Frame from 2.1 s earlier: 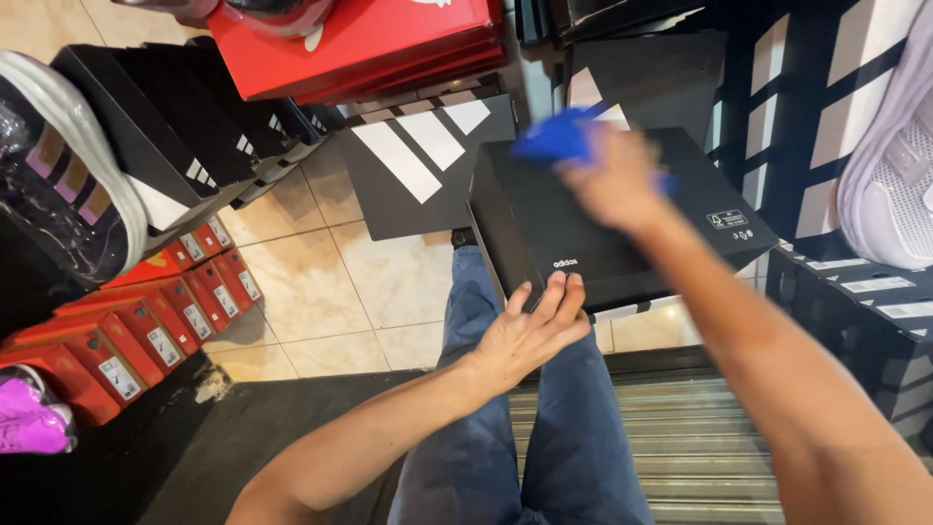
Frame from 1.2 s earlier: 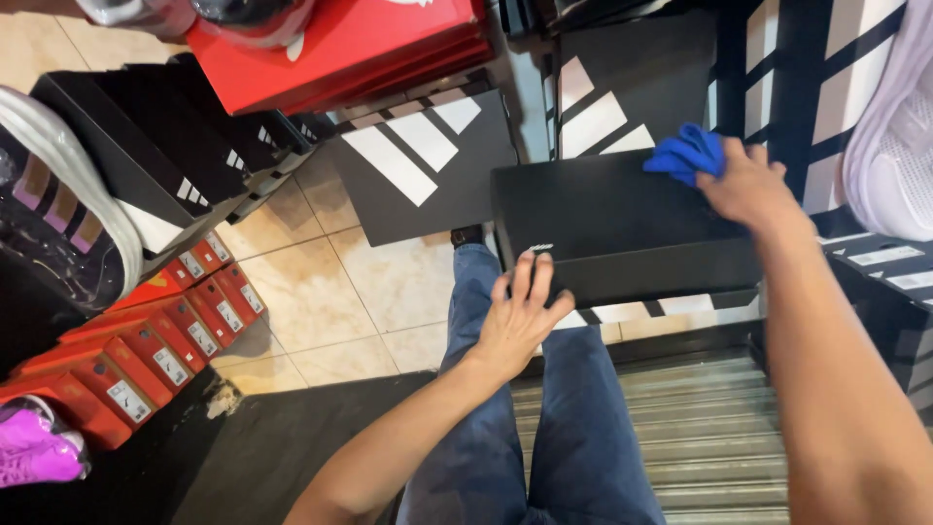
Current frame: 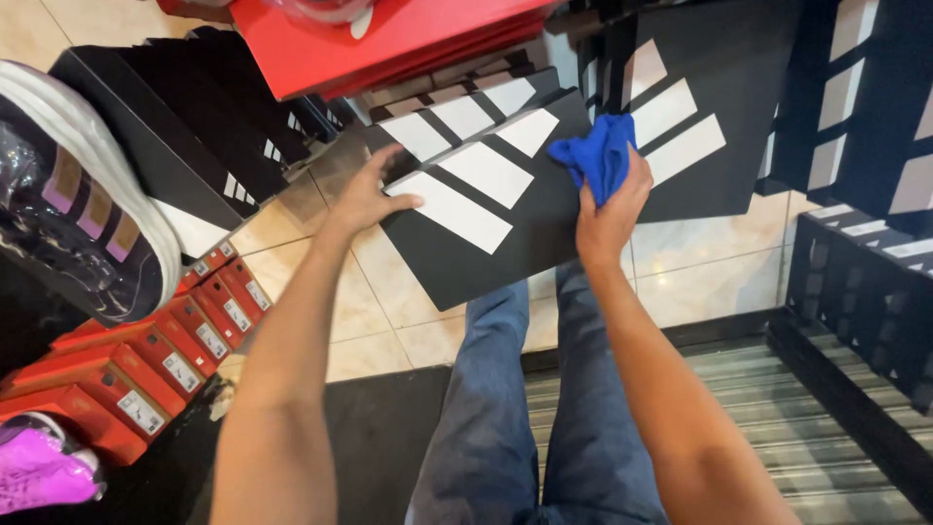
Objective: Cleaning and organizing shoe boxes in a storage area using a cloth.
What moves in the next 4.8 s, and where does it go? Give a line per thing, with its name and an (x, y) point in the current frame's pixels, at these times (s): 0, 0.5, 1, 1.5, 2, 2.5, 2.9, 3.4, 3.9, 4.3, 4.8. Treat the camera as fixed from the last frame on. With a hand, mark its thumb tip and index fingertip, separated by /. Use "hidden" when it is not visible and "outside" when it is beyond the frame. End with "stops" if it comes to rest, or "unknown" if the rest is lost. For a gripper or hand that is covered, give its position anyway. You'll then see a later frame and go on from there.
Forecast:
blue cleaning cloth: (598, 155) (626, 184) (669, 172) (654, 190) (728, 204) (709, 261) (756, 187) (663, 200) (649, 204) (743, 225) (721, 247)
black Adidas shoe box: (697, 114) (697, 114) (697, 114) (697, 114) (704, 131) (754, 176) (752, 229) (704, 250) (665, 266) (654, 317) (572, 294)
left hand: (419, 205)/(399, 147) (397, 281)/(395, 300) (608, 254)/(582, 223) (609, 240)/(590, 220) (606, 228)/(574, 224) (704, 311)/(638, 260) (695, 346)/(695, 280) (689, 305)/(699, 296) (663, 306)/(671, 298) (629, 400)/(626, 341) (456, 358)/(452, 273)
right hand: (583, 176)/(629, 148) (624, 186)/(653, 182) (629, 201)/(633, 161) (650, 218)/(627, 203) (718, 201)/(741, 190) (711, 253)/(728, 248) (767, 222)/(762, 170) (668, 216)/(669, 190) (645, 220)/(643, 201) (733, 205)/(739, 204) (728, 244)/(706, 226)

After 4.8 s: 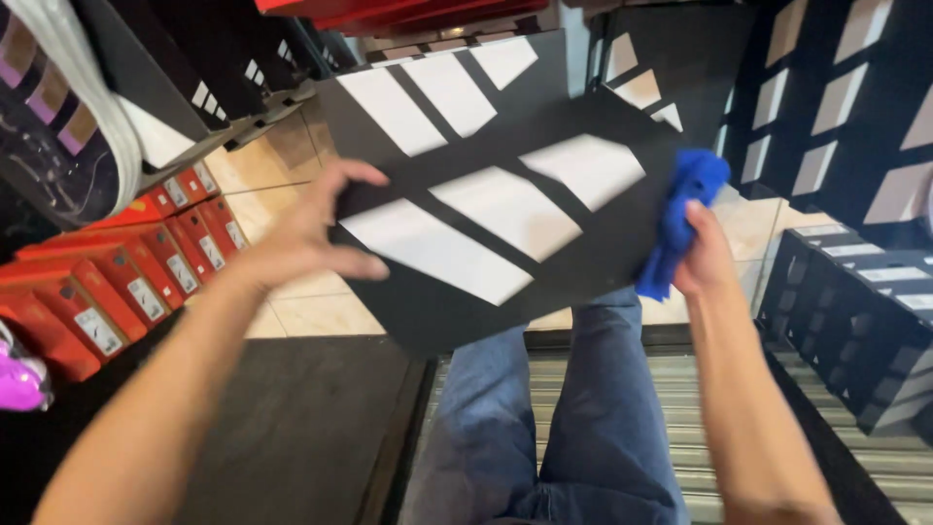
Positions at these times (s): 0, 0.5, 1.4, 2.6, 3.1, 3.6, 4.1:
blue cleaning cloth: (682, 216) (633, 145) (653, 90) (670, 292) (566, 405) (575, 324) (569, 330)
black Adidas shoe box: (510, 226) (461, 151) (424, 192) stops
black Adidas shoe box: (674, 70) (674, 70) (674, 70) (676, 201) (671, 392) (579, 366) (589, 369)
left hand: (375, 275)/(385, 186) (319, 144)/(233, 73) (579, 185)/(559, 178) (627, 329)/(593, 279) (615, 502)/(615, 496) (540, 512)/(512, 458) (554, 406)/(483, 414)
right hand: (689, 212)/(672, 194) (640, 154)/(658, 118) (621, 112)/(637, 70) (681, 273)/(685, 284) (594, 420)/(569, 373) (569, 351)/(563, 310) (557, 362)/(553, 319)

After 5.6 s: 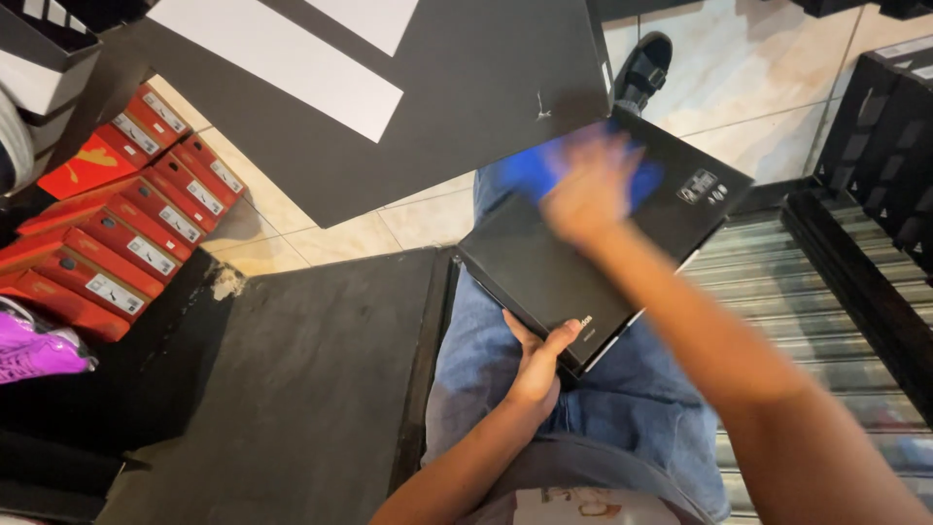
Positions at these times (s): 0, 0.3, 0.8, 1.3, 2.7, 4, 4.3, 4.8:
blue cleaning cloth: (571, 165) (521, 217) (520, 224) (532, 219) (692, 97) (680, 152) (693, 124) (697, 184)
black Adidas shoe box: (605, 236) (620, 236) (629, 235) (628, 238) (597, 253) (382, 156) (409, 87) (326, 53)
left hand: (578, 328)/(507, 310) (579, 330)/(512, 304) (594, 326)/(520, 304) (594, 331)/(521, 308) (538, 366)/(507, 319) (78, 179)/(286, 234) (154, 218)/(262, 187) (187, 166)/(148, 124)
right hand: (557, 194)/(563, 156) (540, 238)/(493, 216) (489, 257)/(501, 219) (514, 250)/(504, 227) (674, 101)/(668, 94) (688, 35)/(645, 75) (702, 33)/(661, 66) (701, 142)/(714, 135)

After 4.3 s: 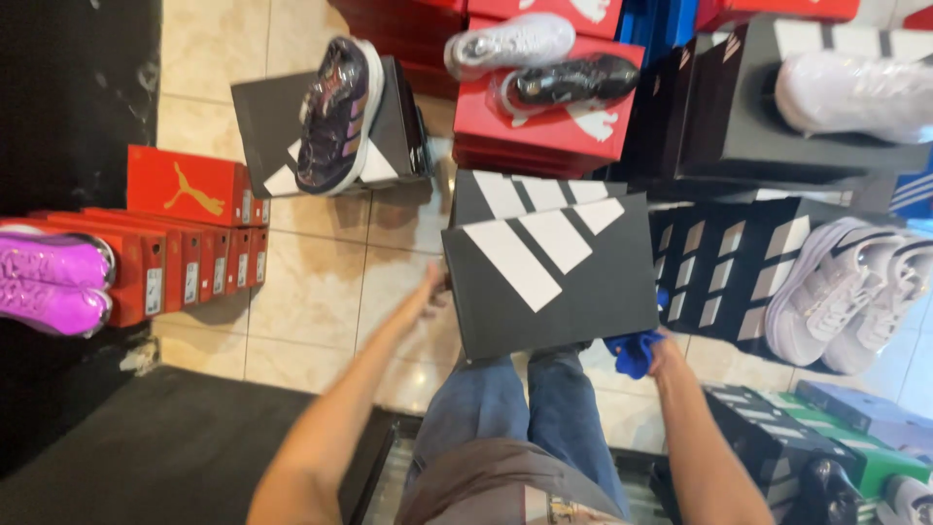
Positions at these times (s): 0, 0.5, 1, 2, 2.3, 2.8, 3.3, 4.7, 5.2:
blue cleaning cloth: (636, 350) (645, 364) (716, 401) outside outside outside outside (576, 300) (573, 355)
black Adidas shoe box: (551, 274) (563, 251) (546, 274) stops
black Adidas shoe box: (646, 290) (646, 290) (646, 290) (646, 290) (646, 290) (646, 290) (646, 290) (556, 252) (565, 313)
left hand: (437, 259)/(451, 275) (478, 251)/(460, 229) (548, 353)/(541, 325) outside outside/(760, 518) (704, 505)/(707, 493) (533, 349)/(539, 335) (538, 248)/(532, 261) (547, 302)/(531, 291)
right hand: (646, 316)/(627, 322) (655, 342)/(651, 349) (717, 384)/(689, 378) outside outside outside outside (583, 292)/(586, 298) (586, 346)/(580, 358)

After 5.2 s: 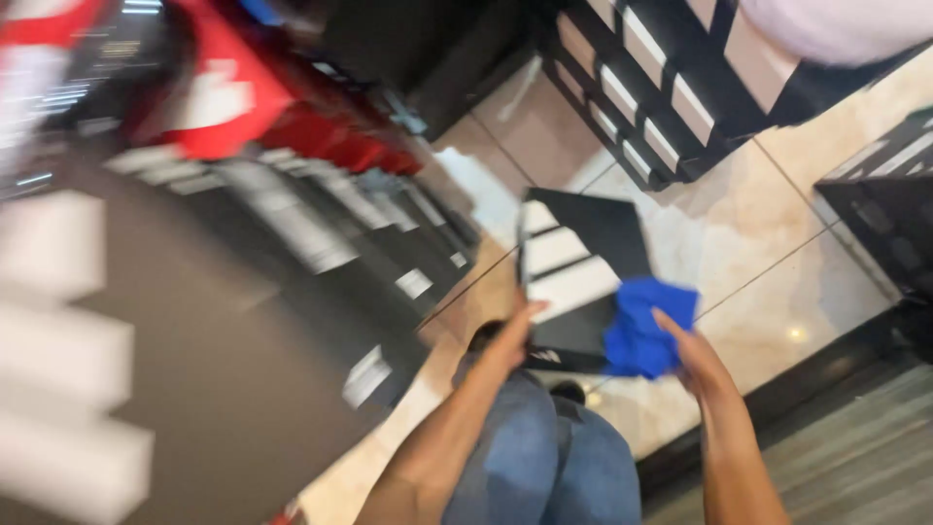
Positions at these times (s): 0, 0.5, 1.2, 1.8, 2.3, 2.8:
blue cleaning cloth: (649, 328) (599, 363) outside (211, 490) outside outside
black Adidas shoe box: (586, 280) hidden (349, 341) (274, 321) (304, 370) outside
left hand: (549, 295)/(527, 289) outside (177, 478)/(161, 366) (186, 487)/(213, 407) outside/(201, 447) outside

